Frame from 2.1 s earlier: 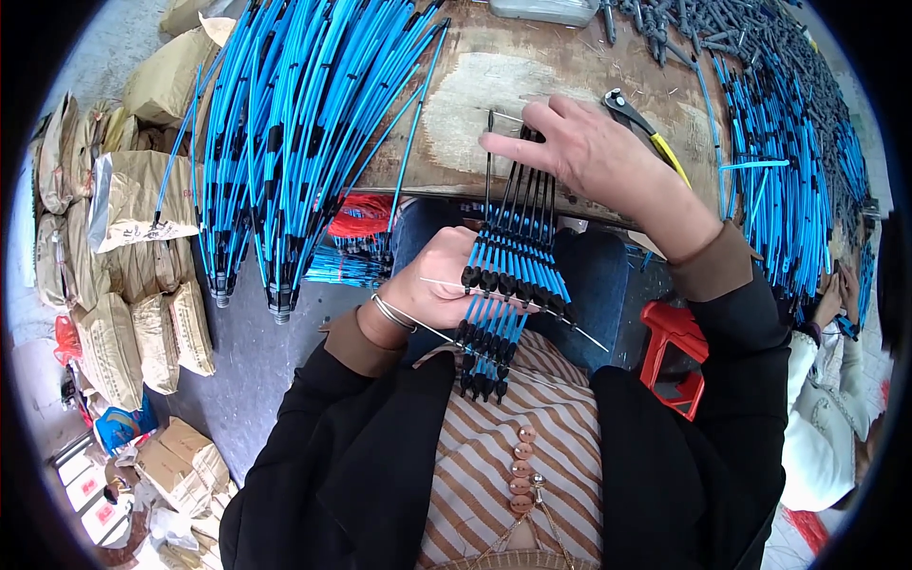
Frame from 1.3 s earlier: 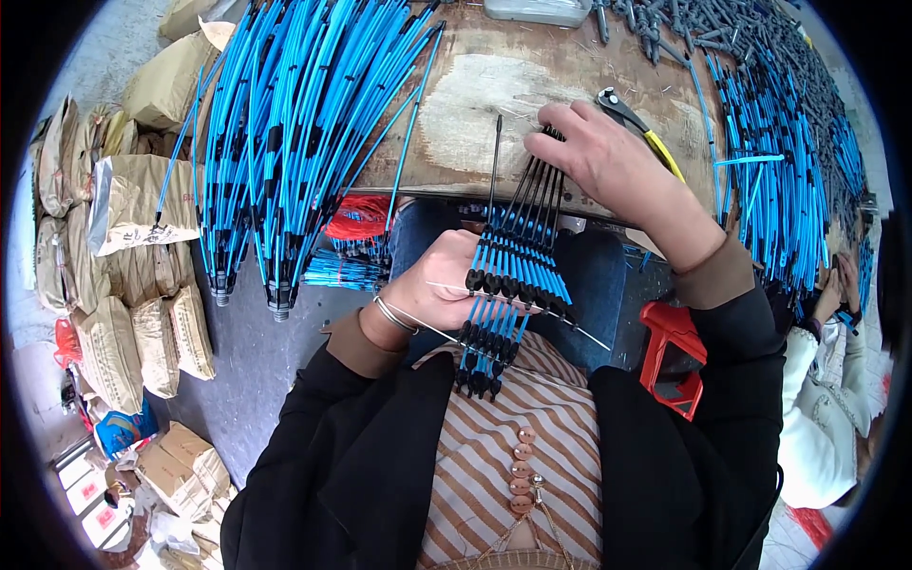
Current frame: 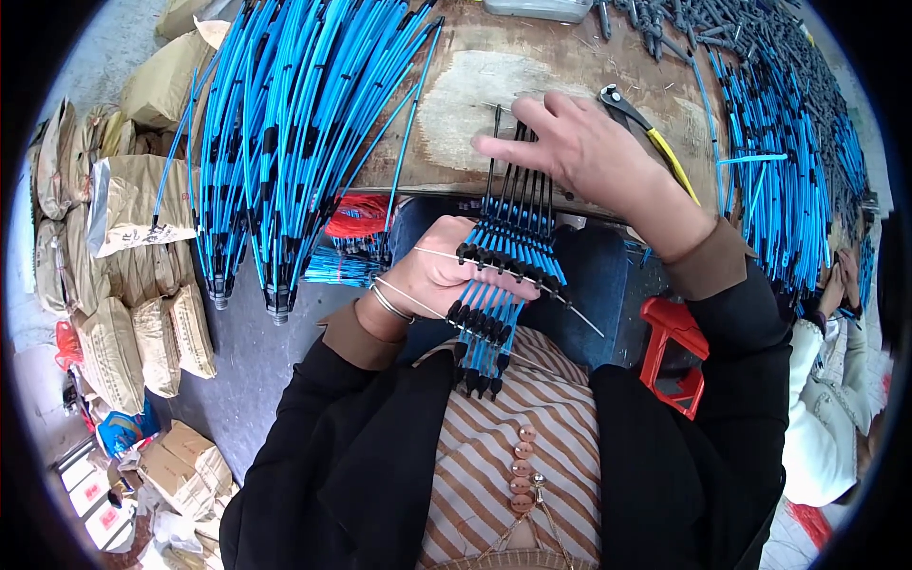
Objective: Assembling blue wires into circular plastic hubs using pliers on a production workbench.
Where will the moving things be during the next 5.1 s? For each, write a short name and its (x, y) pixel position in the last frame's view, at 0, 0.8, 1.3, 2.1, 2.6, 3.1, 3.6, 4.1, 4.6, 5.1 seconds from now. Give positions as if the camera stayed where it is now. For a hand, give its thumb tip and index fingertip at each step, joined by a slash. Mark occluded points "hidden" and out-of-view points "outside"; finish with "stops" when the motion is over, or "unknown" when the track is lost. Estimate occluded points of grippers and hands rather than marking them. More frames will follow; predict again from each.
bundle of blue and black ribs threaded on wire: (510, 256) (516, 333) (541, 300) (536, 307) (531, 299) (537, 275) (536, 262) (524, 288) (517, 277) (517, 270)
gray circular plastic hub: hidden hidden hidden hidden hidden hidden hidden outside (479, 233) (470, 226)
left hand: (515, 291)/(525, 291) (529, 376)/(542, 371) (554, 323)/(564, 308) (526, 294)/(536, 266) (498, 278)/(501, 274) outside outside outside (466, 213)/(485, 194) (455, 233)/(470, 186)
right hand: (552, 148)/(520, 138) (522, 320)/(500, 312) (532, 329)/(537, 270) (505, 306)/(543, 275) (505, 297)/(537, 270) (517, 280)/(538, 259) (518, 268)/(542, 245) (505, 297)/(533, 261) (498, 290)/(529, 250) (496, 283)/(529, 241)

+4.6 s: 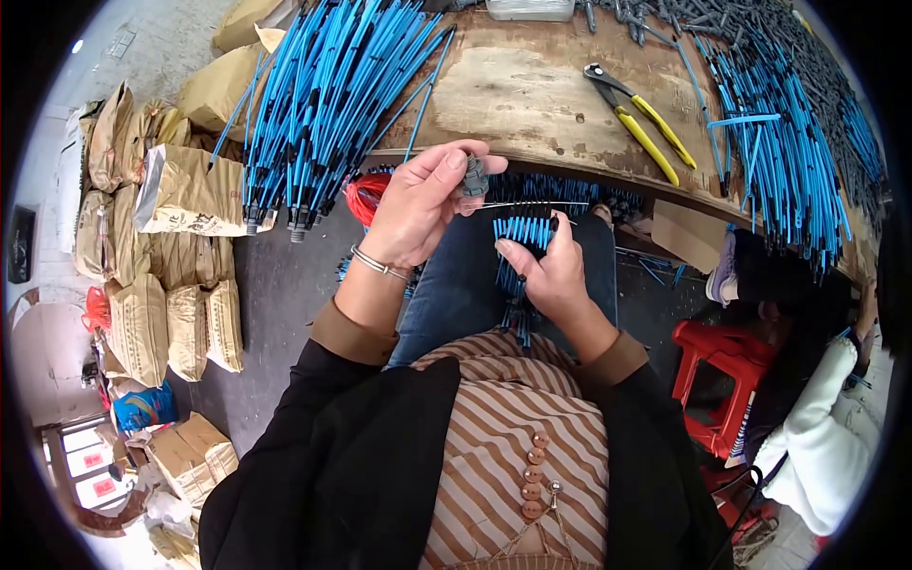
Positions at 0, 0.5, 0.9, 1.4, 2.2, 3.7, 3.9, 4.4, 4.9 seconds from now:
bundle of blue and black ribs threaded on wire: (522, 239) (521, 232) (523, 230) (523, 228) (517, 228) (509, 230) (510, 226) (495, 233) (489, 247)
gray circular plastic hub: (475, 177) (468, 171) (484, 169) (488, 169) (483, 171) (478, 183) (478, 177) (465, 185) (457, 207)
left hand: (461, 156)/(480, 145) (454, 176)/(468, 140) (474, 173)/(484, 133) (469, 185)/(479, 142) (485, 209)/(485, 150) (479, 220)/(477, 172) (482, 212)/(477, 163) (470, 219)/(470, 168) (457, 236)/(471, 185)
right hand: (502, 249)/(534, 217) (499, 241)/(534, 208) (500, 240)/(532, 206) (496, 237)/(532, 204) (489, 238)/(529, 203) (494, 233)/(520, 207) (496, 226)/(519, 204) (493, 225)/(509, 207) (490, 233)/(501, 237)

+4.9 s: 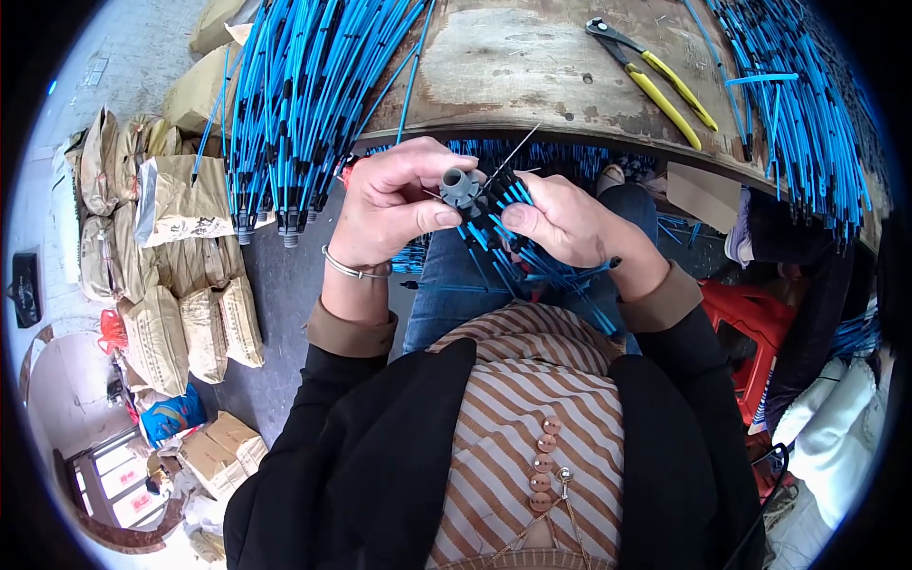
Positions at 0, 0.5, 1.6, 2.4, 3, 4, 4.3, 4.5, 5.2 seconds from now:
bundle of blue and black ribs threaded on wire: (499, 228) (517, 215) (516, 207) (494, 217) (498, 230) (494, 236) (486, 247) stops
gray circular plastic hub: (459, 188) (496, 149) (498, 129) (465, 150) (466, 172) (442, 180) (435, 201) (435, 202) (436, 184)
left hand: (462, 220)/(472, 162) (484, 181)/(488, 118) (505, 160)/(476, 117) (475, 180)/(458, 132) (480, 198)/(474, 137) (488, 201)/(470, 164) (482, 229)/(471, 176) (471, 230)/(464, 177) (477, 189)/(477, 175)
right hand: (498, 212)/(511, 213) (519, 187)/(526, 201) (512, 186)/(517, 184) (495, 203)/(511, 202) (502, 213)/(518, 218) (504, 223)/(509, 211) (498, 237)/(496, 229) (493, 225)/(487, 219) (493, 229)/(497, 222)

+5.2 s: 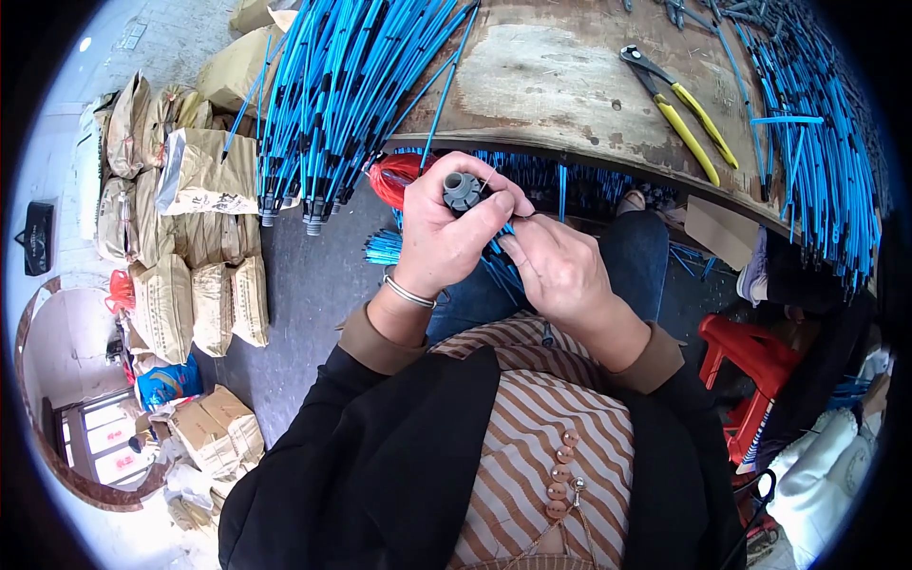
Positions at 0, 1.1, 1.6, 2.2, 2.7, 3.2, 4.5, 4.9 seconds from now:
bundle of blue and black ribs threaded on wire: (496, 254) (528, 257) (500, 258) (521, 268) (506, 272) (516, 276) (517, 276) (510, 298)
gray circular plastic hub: (460, 191) (508, 182) (479, 194) (499, 192) (493, 198) (522, 198) (547, 193) (551, 235)
yellow-handled pliers: (677, 105) (677, 105) (677, 105) (677, 105) (677, 91) (663, 237) (643, 211) (639, 292)
left hand: (499, 200)/(500, 187) (543, 208)/(538, 196) (522, 219)/(510, 204) (537, 218)/(530, 204) (534, 228)/(539, 207) (552, 235)/(570, 200) (570, 239)/(581, 187) (568, 298)/(594, 241)
right hand: (510, 240)/(514, 234) (574, 246)/(570, 226) (565, 248)/(566, 220) (557, 234)/(557, 225) (660, 90)/(674, 64) (655, 243)/(661, 179) (661, 226)/(640, 188) (655, 352)/(616, 310)

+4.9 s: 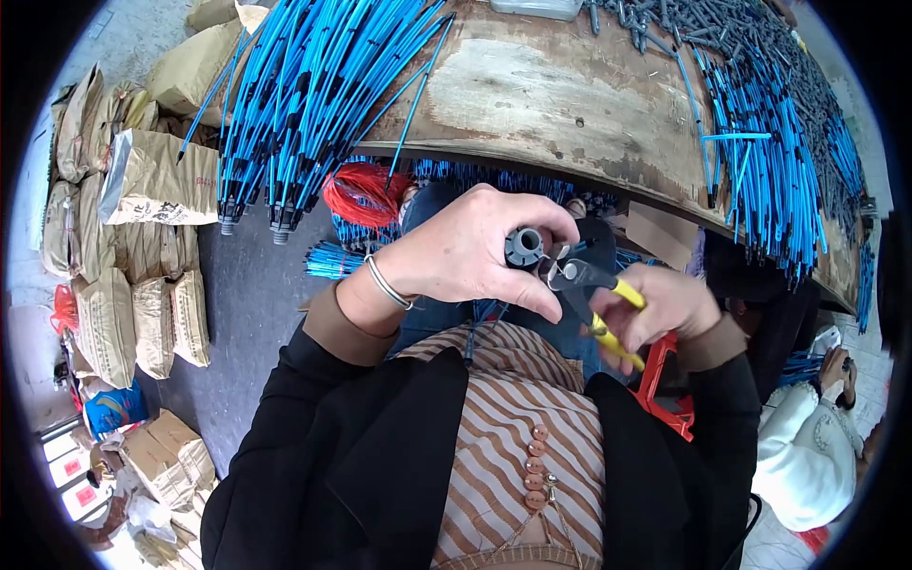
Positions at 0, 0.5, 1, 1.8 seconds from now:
gray circular plastic hub: (524, 247) (505, 238) (509, 248) (494, 218)
yellow-handled pliers: (596, 295) (591, 278) (591, 286) (581, 283)
left hand: (541, 303)/(564, 251) (539, 282)/(545, 229) (540, 303)/(549, 245) (539, 301)/(545, 247)
right hand: (618, 346)/(577, 312) (634, 362)/(582, 297) (633, 368)/(584, 313) (627, 374)/(581, 301)

